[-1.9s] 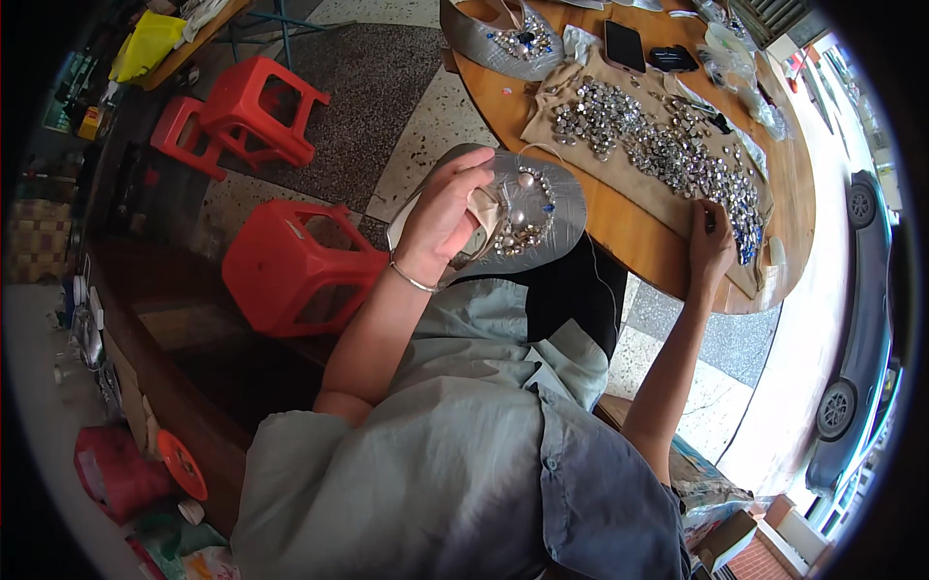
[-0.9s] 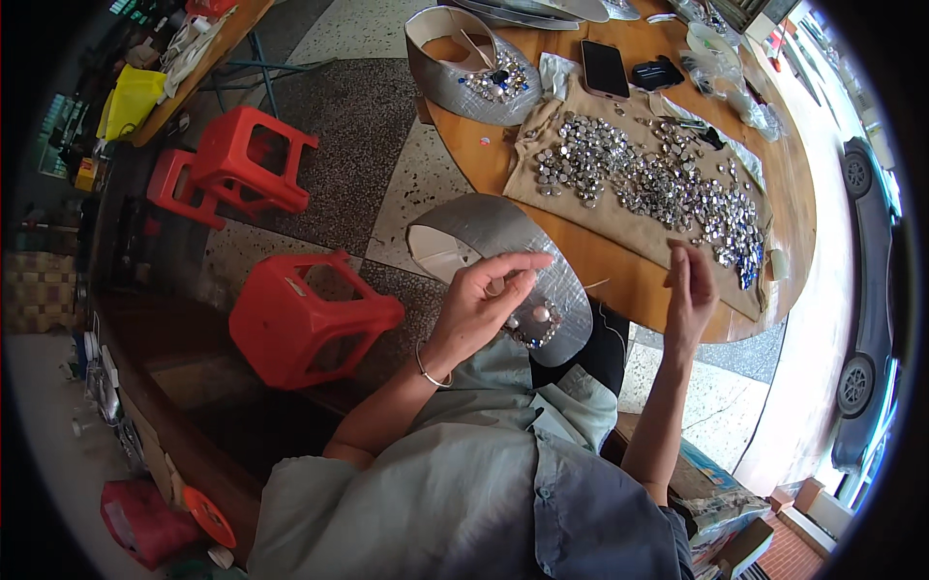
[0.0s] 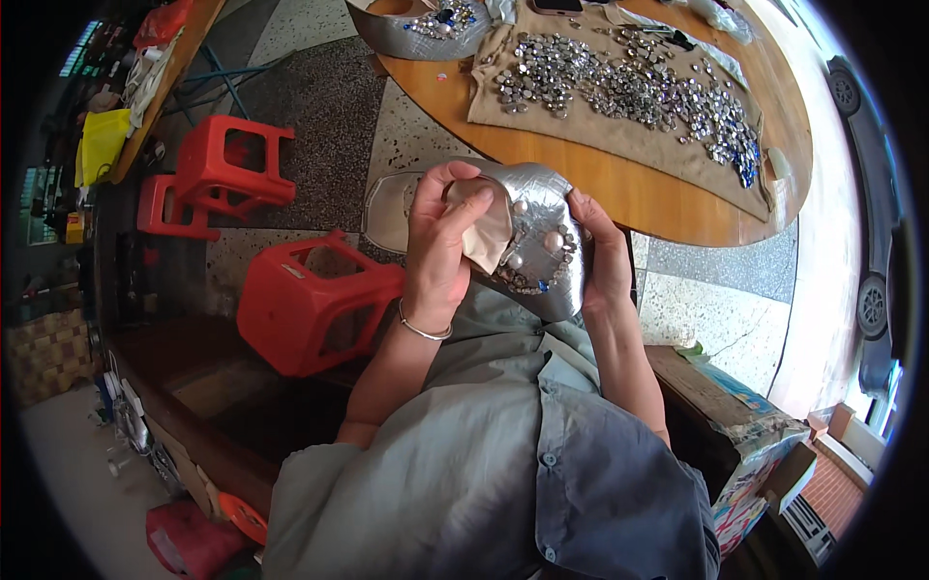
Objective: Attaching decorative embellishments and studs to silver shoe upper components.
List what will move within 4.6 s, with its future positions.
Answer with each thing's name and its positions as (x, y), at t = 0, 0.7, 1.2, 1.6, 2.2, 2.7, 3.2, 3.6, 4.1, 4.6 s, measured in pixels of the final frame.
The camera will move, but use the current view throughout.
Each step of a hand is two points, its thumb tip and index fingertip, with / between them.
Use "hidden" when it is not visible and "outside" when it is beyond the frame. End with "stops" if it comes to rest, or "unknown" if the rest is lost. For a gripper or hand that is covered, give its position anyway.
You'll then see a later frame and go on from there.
silver shoe upper with pearls and rhinestones: (520, 225) (533, 241) (494, 181) (508, 151) (514, 147) (520, 146) (522, 139) (508, 158) (489, 157) (492, 155)
sewing needle with white thread: hidden hidden (577, 215) (646, 170) (647, 158) (652, 154) (648, 154) hidden hidden hidden
left hand: (485, 190)/(479, 170) (521, 231)/(529, 208) (495, 188)/(501, 166) (526, 161)/(531, 133) (528, 158)/(535, 131) (518, 155)/(529, 126) (537, 166)/(532, 116) (514, 179)/(497, 124) (497, 164)/(464, 120) (493, 167)/(456, 120)
right hand: (577, 197)/(564, 200) (567, 201)/(554, 212) (591, 205)/(597, 216) (672, 178)/(666, 170) (667, 171)/(663, 162) (663, 164)/(662, 158) (661, 165)/(660, 158) (671, 149)/(671, 145) stops

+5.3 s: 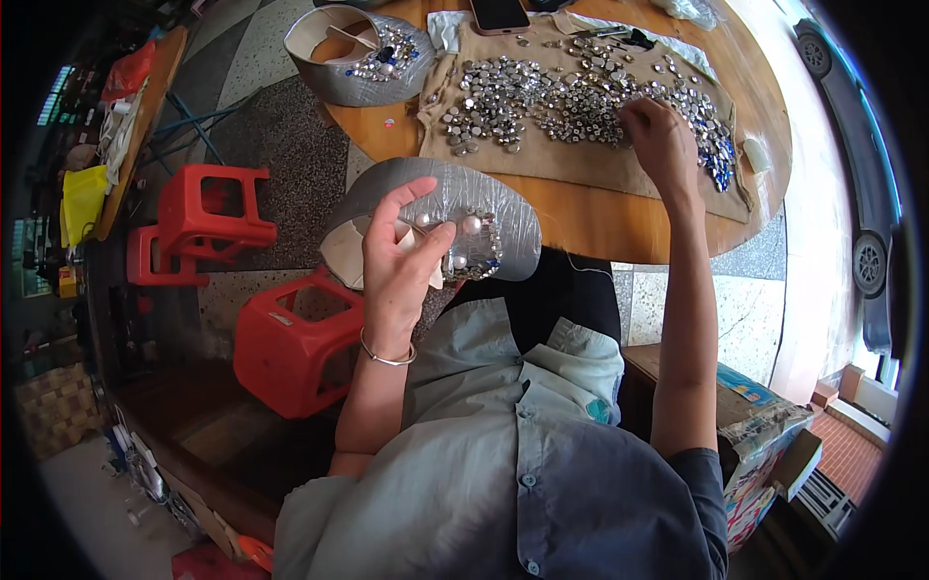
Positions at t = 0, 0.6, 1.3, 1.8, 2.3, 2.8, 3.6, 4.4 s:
silver shoe upper with pearls and rhinestones: (453, 210) (480, 237) (442, 218) stops
sewing needle with white thread: hidden (507, 196) (485, 243) (479, 252) (487, 245) (476, 252) stops
small silver rhinestone: (620, 112) (510, 194) (478, 242) (478, 242) (479, 241) (468, 242) stops
left hand: (450, 223)/(428, 181) (482, 233)/(476, 205) (469, 253)/(480, 228) (473, 260)/(477, 242) (464, 252)/(474, 236) (452, 252)/(466, 236) stops
right hand: (633, 111)/(634, 107) (529, 203)/(531, 188) (498, 256)/(494, 235) (493, 263)/(485, 247) (503, 257)/(500, 240) (502, 270)/(493, 248) (506, 269)/(497, 253) (506, 273)/(497, 257)

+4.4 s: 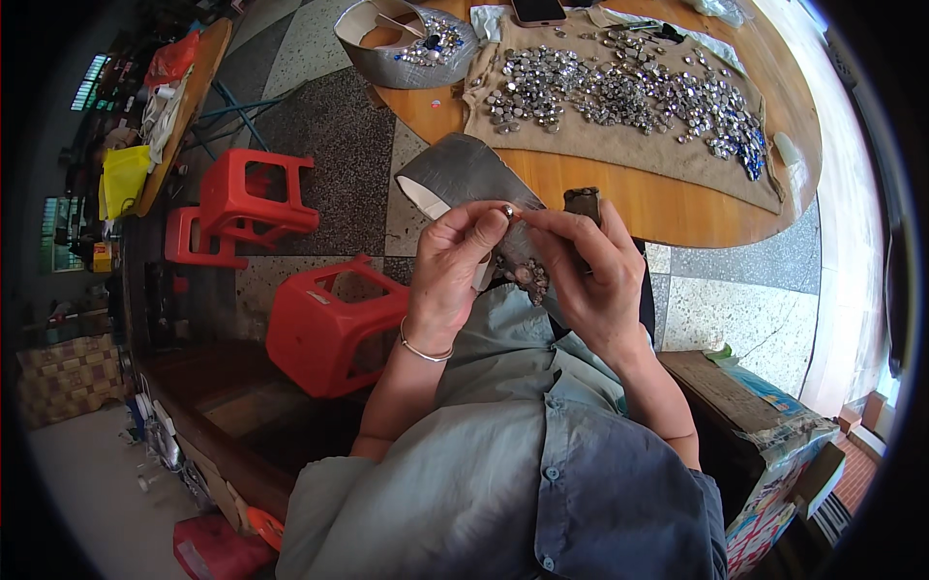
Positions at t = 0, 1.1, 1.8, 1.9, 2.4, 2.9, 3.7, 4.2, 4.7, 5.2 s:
silver shoe upper with pearls and rhinestones: (482, 186) (472, 191) (488, 192) (479, 186) (475, 188) (467, 194) (472, 198) (502, 214) (509, 236) (488, 222)
sewing needle with white thread: (517, 215) (523, 219) hidden hidden hidden (527, 238) (546, 243) (555, 239) (613, 264) (547, 255)
small silver rhinestone: (509, 210) (520, 215) hidden hidden hidden (519, 234) (539, 244) hidden hidden hidden
left hand: (495, 217)/(507, 204) (511, 222)/(514, 207) (536, 233)/(537, 221) (532, 234)/(532, 218) (527, 240)/(525, 222) (511, 242)/(520, 219) (534, 252)/(531, 232) (525, 256)/(538, 237) (520, 286)/(531, 230) (547, 269)/(540, 256)
right hand: (543, 236)/(535, 219) (548, 239)/(541, 220) (559, 237)/(546, 214) (556, 239)/(547, 215) (548, 251)/(545, 225) (547, 256)/(544, 242) (557, 248)/(562, 240) (572, 243)/(577, 242) (628, 263)/(628, 257) (555, 255)/(561, 252)

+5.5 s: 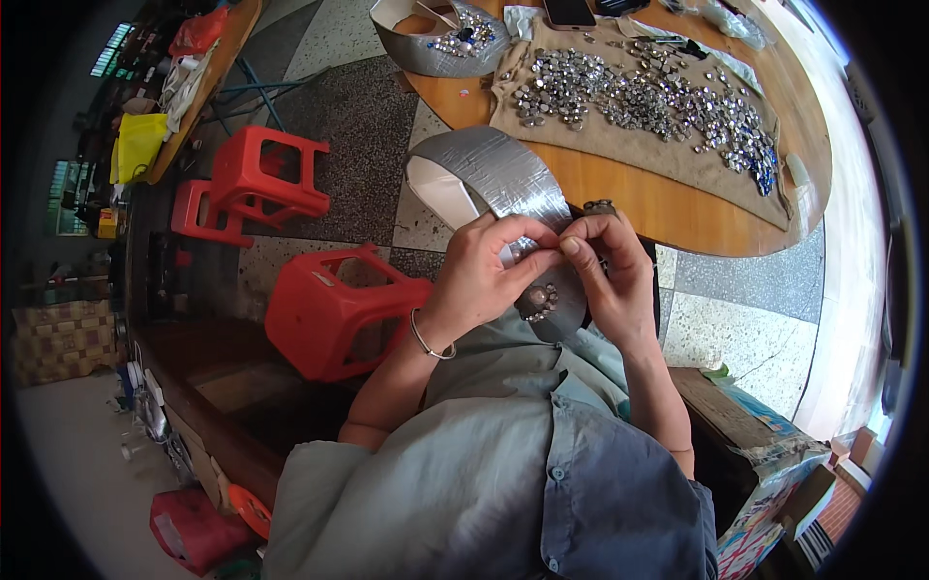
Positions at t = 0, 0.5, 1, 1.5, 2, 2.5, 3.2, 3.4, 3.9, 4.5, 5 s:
silver shoe upper with pearls and rhinestones: (508, 200) (518, 234) (535, 232) (536, 217) (532, 227) (529, 217) (517, 242) (510, 240) (482, 214) (493, 224) (495, 222)
sewing needle with white thread: (559, 244) (645, 255) (610, 222) (609, 219) (607, 223) (588, 219) (565, 220) (556, 229) (631, 237) (547, 248) (564, 242)
left hand: (555, 255)/(550, 240) (544, 260)/(547, 247) (522, 236)/(544, 203) (530, 239)/(544, 184) (500, 206)/(500, 176) (523, 244)/(522, 181) (510, 232)/(508, 182) (519, 254)/(512, 200) (494, 233)/(484, 182) (511, 251)/(502, 195) (508, 246)/(491, 185)
right hand: (566, 243)/(572, 242) (721, 212)/(705, 196) (617, 222)/(612, 222) (618, 222)/(615, 219) (619, 228)/(610, 223) (601, 225)/(590, 223) (573, 225)/(573, 226) (570, 234)/(571, 234) (642, 234)/(640, 233) (559, 253)/(559, 225) (583, 251)/(583, 242)

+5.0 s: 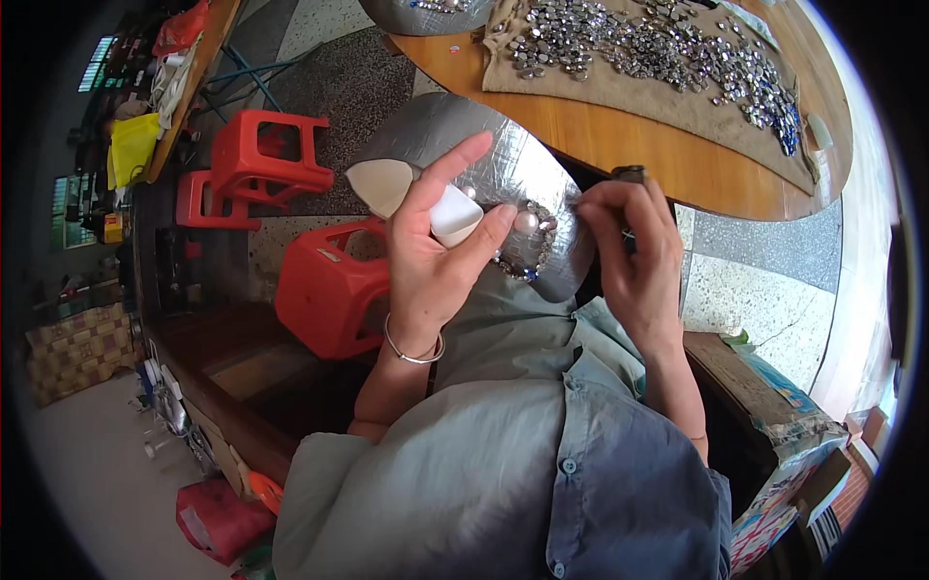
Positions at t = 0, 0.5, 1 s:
sewing needle with white thread: (573, 204) (546, 214) (548, 220)
left hand: (510, 211)/(487, 145) (526, 220)/(493, 146) (521, 227)/(487, 152)
right hand: (595, 214)/(595, 204) (569, 234)/(569, 217) (576, 243)/(571, 219)

